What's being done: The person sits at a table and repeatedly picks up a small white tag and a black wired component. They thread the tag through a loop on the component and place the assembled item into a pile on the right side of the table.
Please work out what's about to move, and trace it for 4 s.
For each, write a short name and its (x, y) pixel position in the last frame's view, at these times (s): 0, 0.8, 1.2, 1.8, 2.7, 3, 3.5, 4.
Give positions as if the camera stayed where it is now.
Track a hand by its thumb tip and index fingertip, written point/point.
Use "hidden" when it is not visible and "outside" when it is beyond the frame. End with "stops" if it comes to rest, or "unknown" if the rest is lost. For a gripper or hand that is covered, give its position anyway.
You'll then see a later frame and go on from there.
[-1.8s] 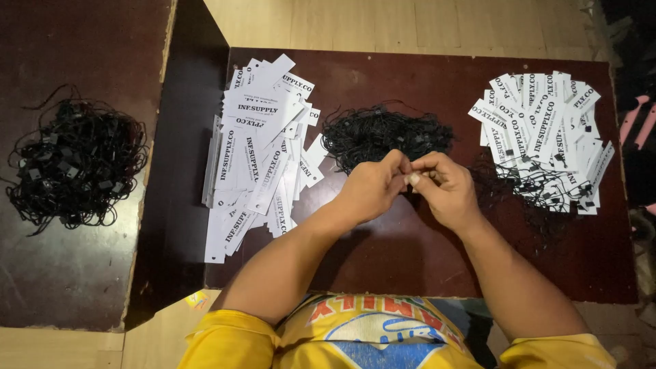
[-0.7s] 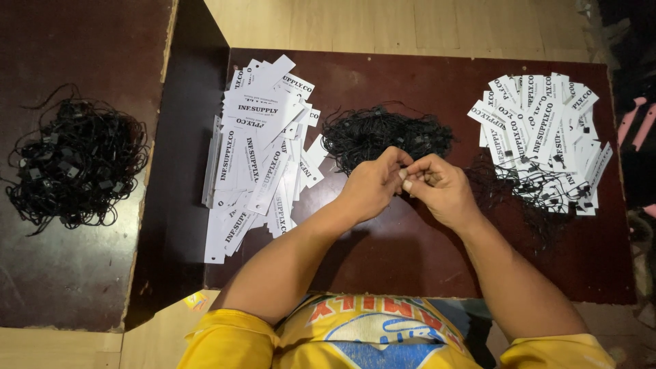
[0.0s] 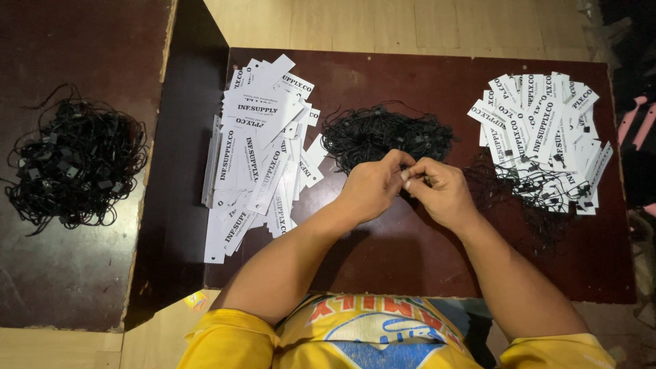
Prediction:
black string fastener: (408, 178) (408, 177) (407, 177) (408, 177) (404, 180) (400, 179) (394, 180) (391, 183)
left hand: (401, 175)/(409, 161) (403, 176)/(409, 163) (401, 178)/(409, 164) (405, 174)/(414, 164) (377, 143)/(376, 135) (320, 133)/(304, 120) (281, 132)/(252, 119) (287, 146)/(260, 134)

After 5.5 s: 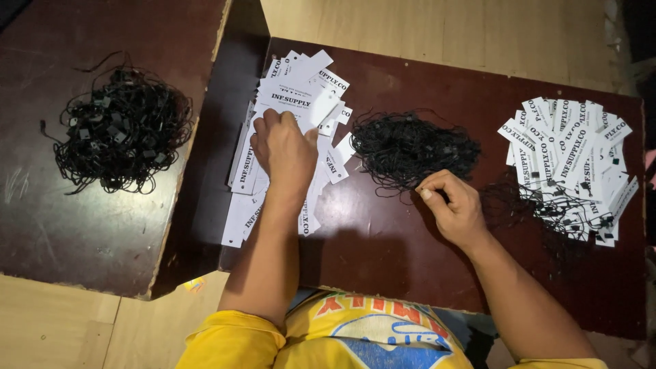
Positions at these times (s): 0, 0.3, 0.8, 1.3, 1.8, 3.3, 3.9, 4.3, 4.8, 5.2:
white printed paper tag: (320, 110) (319, 97) (331, 83) (369, 109) (421, 168) (414, 191) (398, 188) (401, 186) (408, 194) (406, 190)
black string fastener: (418, 191) (418, 190) (420, 190) (420, 190) (450, 175) (442, 187) (435, 182) (432, 183) (427, 192) (428, 189)
left hand: (311, 133)/(292, 126) (313, 121)/(295, 107) (326, 113)/(312, 94) (354, 134)/(365, 123) (399, 185)/(408, 169) (413, 195)/(427, 176) (404, 176)/(406, 173) (406, 184)/(415, 164) (409, 185)/(414, 184) (411, 181)/(403, 184)
right hand: (424, 185)/(424, 194) (425, 185)/(423, 194) (426, 185)/(424, 194) (425, 186)/(424, 195) (459, 172)/(455, 179) (445, 180)/(443, 185) (444, 179)/(441, 185) (440, 180)/(436, 187) (432, 186)/(430, 194) (437, 183)/(432, 194)

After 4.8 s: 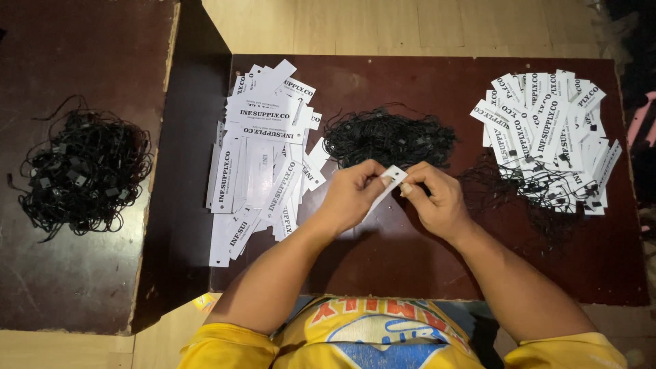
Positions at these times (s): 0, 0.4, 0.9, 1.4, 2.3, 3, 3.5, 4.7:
white printed paper tag: (383, 191) (381, 187) (372, 188) (373, 183) (390, 183) (388, 194) (394, 188) (393, 222)
left hand: (384, 182)/(389, 180) (384, 177)/(377, 181) (376, 174)/(380, 150) (376, 181)/(381, 161) (388, 190)/(397, 174) (393, 193)/(401, 175) (396, 196)/(403, 176) (390, 189)/(392, 189)

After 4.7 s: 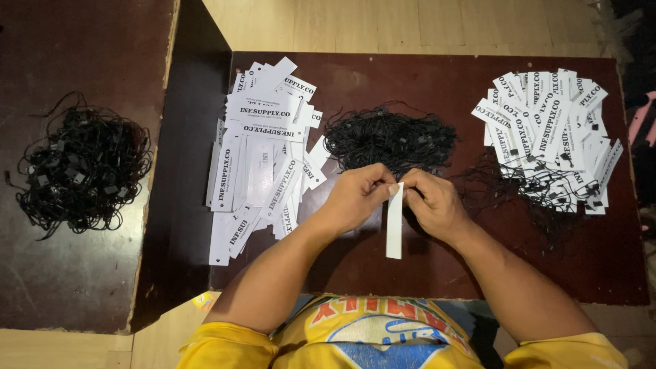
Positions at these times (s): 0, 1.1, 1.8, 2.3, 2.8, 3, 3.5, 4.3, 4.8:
white printed paper tag: (395, 220) (384, 216) (373, 217) (379, 215) (380, 223) (381, 224) (376, 226) (398, 179) (404, 163)
black string fastener: (400, 183) (397, 182) (391, 184) (387, 183) (386, 184) (386, 184) (383, 185) (412, 190) (413, 185)
left hand: (392, 187)/(393, 187) (389, 187)/(387, 190) (385, 179)/(382, 182) (381, 173)/(381, 179) (381, 171)/(380, 177) (383, 170)/(382, 177) (376, 164)/(376, 169) (396, 199)/(394, 190) (392, 195)/(392, 196)
right hand: (407, 184)/(400, 193) (401, 195)/(398, 176) (393, 196)/(396, 194) (397, 191)/(387, 182) (394, 196)/(384, 191) (393, 198)/(387, 194) (394, 200)/(387, 198) (421, 170)/(424, 161) (432, 161)/(437, 154)

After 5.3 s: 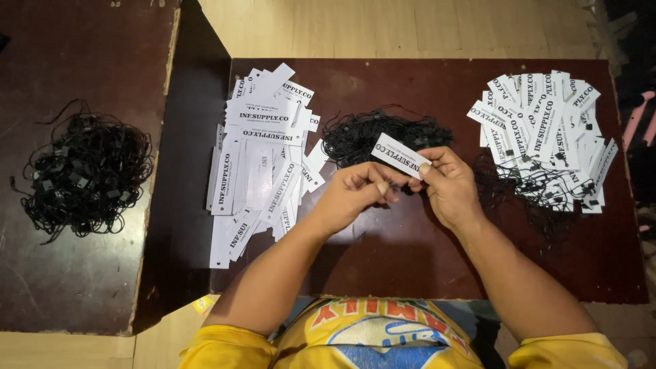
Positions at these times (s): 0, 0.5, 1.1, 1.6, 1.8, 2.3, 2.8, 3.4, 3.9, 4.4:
white printed paper tag: (401, 156) (406, 152) (433, 131) (485, 112) (490, 111) (493, 112) (531, 129) (625, 131) (607, 128) (615, 117)
black string fastener: (406, 186) (401, 186) (423, 179) (465, 164) (473, 167) (480, 167) (499, 177) (578, 181) (582, 173) hidden
left hand: (389, 187)/(389, 195) (384, 180)/(383, 184) (390, 199)/(389, 195) (395, 204)/(394, 201) (402, 212)/(404, 203) (402, 212)/(412, 201) (406, 199)/(410, 170) (399, 192)/(406, 175) stops
right hand: (420, 167)/(418, 152) (423, 164)/(425, 158) (439, 154)/(446, 148) (482, 136)/(491, 134) (493, 135)/(502, 132) (501, 137)/(507, 130) (522, 161)/(533, 146) (613, 162)/(626, 152) (600, 163)/(612, 149) (559, 158)/(563, 144)

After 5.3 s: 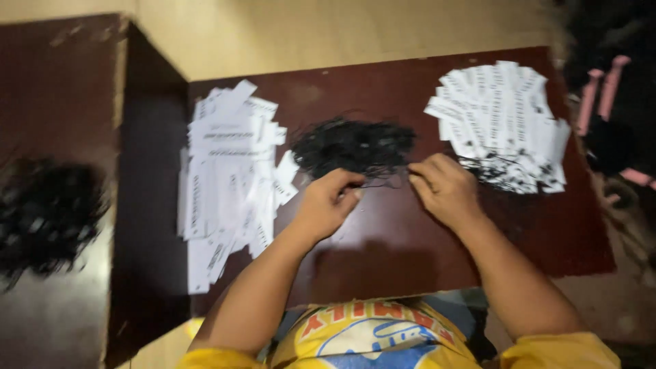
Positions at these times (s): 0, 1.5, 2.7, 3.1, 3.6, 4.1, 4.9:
black string fastener: hidden (397, 173) (376, 178) (380, 180) (390, 175) (418, 160) (453, 153)
left hand: (359, 192)/(364, 178) (358, 190)/(360, 176) (379, 190)/(380, 156) (377, 193)/(383, 171) (376, 194)/(372, 189) (373, 190)/(372, 191) (354, 171)/(352, 179)
right hand: (411, 173)/(409, 168) (407, 174)/(409, 171) (379, 172)/(377, 172) (381, 176)/(382, 175) (397, 168)/(397, 167) (441, 143)/(443, 143) (475, 133)/(483, 131)

